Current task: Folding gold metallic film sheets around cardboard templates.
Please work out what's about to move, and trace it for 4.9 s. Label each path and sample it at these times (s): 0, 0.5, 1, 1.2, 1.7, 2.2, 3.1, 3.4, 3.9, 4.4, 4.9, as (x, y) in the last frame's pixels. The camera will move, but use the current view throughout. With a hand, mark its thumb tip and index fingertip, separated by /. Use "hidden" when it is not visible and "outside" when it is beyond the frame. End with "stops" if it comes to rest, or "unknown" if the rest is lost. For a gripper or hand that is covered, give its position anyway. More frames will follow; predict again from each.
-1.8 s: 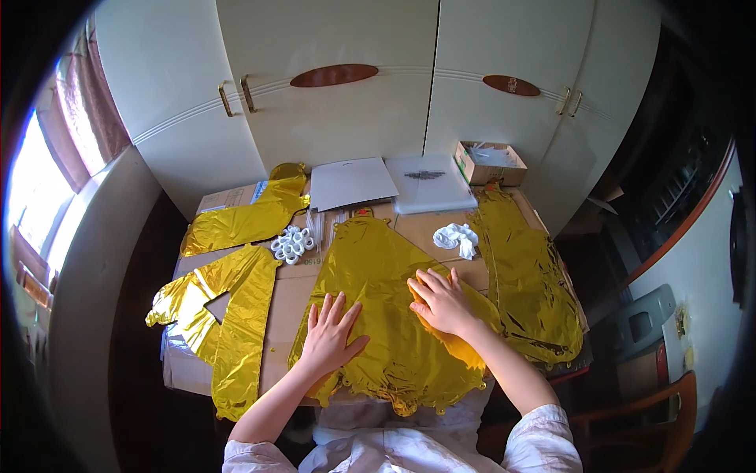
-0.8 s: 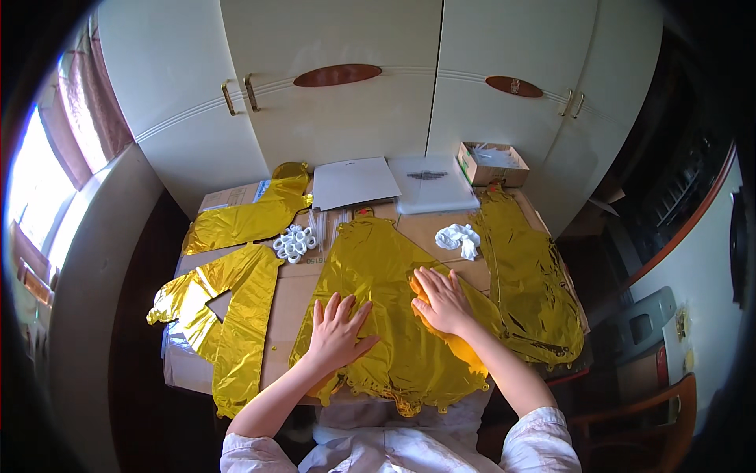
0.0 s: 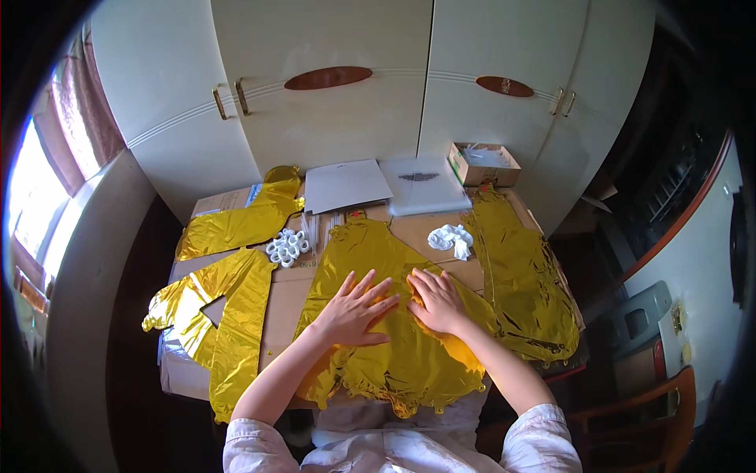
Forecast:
right hand: (409, 304)/(412, 275) (414, 278)/(426, 256) (417, 300)/(410, 290) (424, 301)/(412, 263) (409, 293)/(405, 284) (402, 303)/(399, 283) (404, 325)/(392, 267) unknown

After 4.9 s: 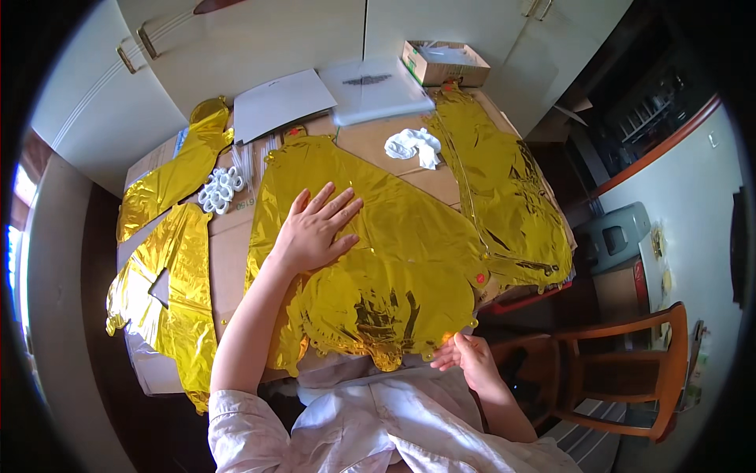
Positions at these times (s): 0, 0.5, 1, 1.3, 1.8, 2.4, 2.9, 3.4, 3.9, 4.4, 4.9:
gold foil balloon sheet: (354, 258) (348, 255) (347, 252) (345, 254) (342, 245) stops
right hand: (454, 336)/(441, 348) (441, 335)/(438, 330) (462, 326)/(442, 323) (428, 337)/(429, 317) (374, 348)/(374, 310) (380, 352)/(377, 310) (395, 324)/(385, 293) (391, 317)/(379, 297) (391, 317)/(370, 264) (396, 321)/(370, 260) (395, 327)/(380, 307)

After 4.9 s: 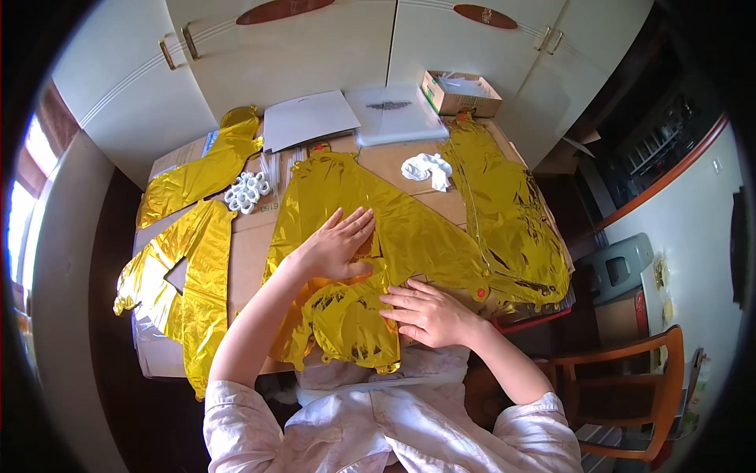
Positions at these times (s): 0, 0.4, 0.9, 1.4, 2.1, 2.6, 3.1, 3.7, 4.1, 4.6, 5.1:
right hand: (399, 332)/(386, 313) (400, 339)/(385, 317) (405, 348)/(390, 340) (399, 355)/(393, 341) (391, 323)/(390, 295) (390, 319)/(388, 275) (404, 339)/(390, 318) (402, 350)/(393, 343) (405, 356)/(393, 350) (410, 347)/(398, 337) (412, 354)/(407, 348)

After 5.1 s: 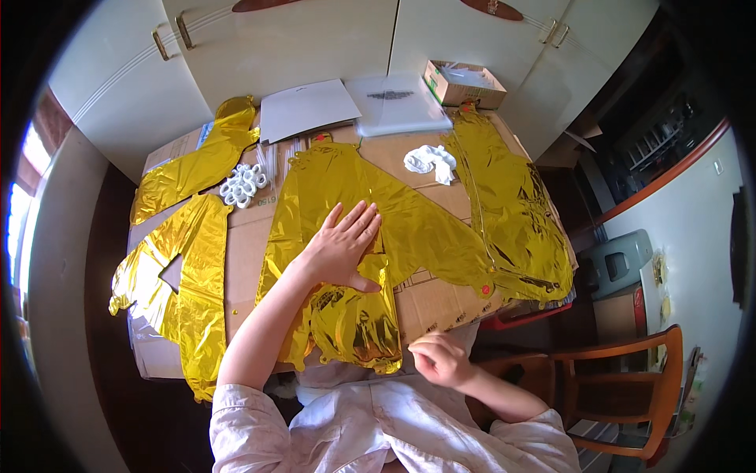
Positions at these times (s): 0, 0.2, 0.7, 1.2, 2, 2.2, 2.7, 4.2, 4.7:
right hand: (415, 352)/(409, 347) (409, 349)/(398, 357) (396, 350)/(390, 356) (396, 353)/(398, 358) (412, 346)/(397, 333) (414, 349)/(396, 340) (408, 348)/(399, 343) (393, 337)/(387, 283) (420, 262)/(436, 220)

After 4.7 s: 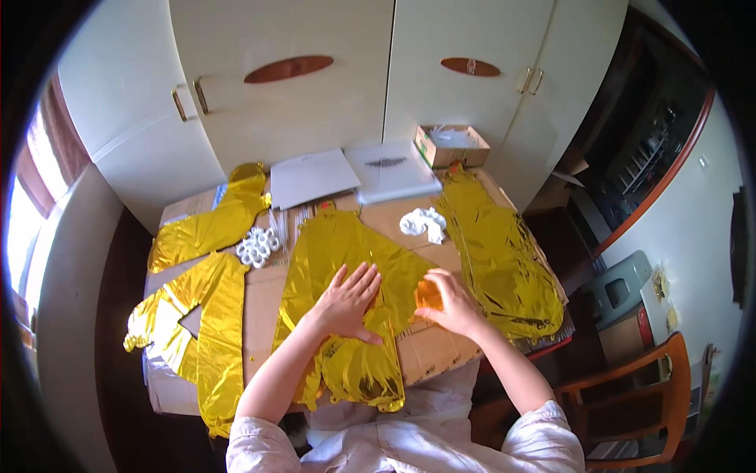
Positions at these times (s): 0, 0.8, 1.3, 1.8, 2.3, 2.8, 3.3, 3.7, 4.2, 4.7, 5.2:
right hand: (417, 314)/(429, 276) (454, 297)/(455, 299) (452, 297)/(453, 290) (455, 300)/(456, 292) (455, 298)/(456, 294) (391, 318)/(398, 321) (365, 332)/(367, 332) (395, 300)/(388, 281) (397, 313)/(389, 295) (397, 322)/(391, 300) (396, 325)/(391, 300)

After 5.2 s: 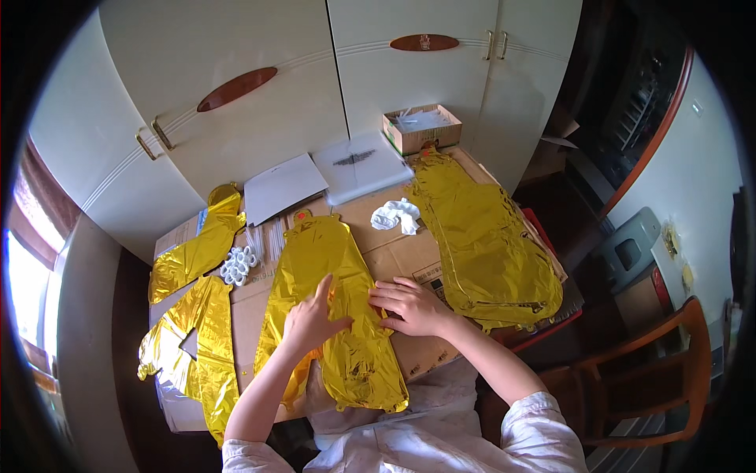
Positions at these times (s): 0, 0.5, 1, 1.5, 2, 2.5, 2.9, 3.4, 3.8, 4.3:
left hand: (344, 320)/(329, 278) (368, 293)/(368, 269) (361, 269)/(356, 245) (355, 254)/(346, 228) (351, 257)/(344, 255) (349, 258)/(342, 255) (348, 258)/(342, 254) (361, 295)/(368, 278) (363, 283)/(361, 261) (364, 263)/(354, 243)
right hand: (380, 325)/(373, 299) (379, 326)/(373, 300) (381, 328)/(375, 305) (388, 331)/(377, 311) (390, 331)/(379, 310) (391, 331)/(379, 313) stops

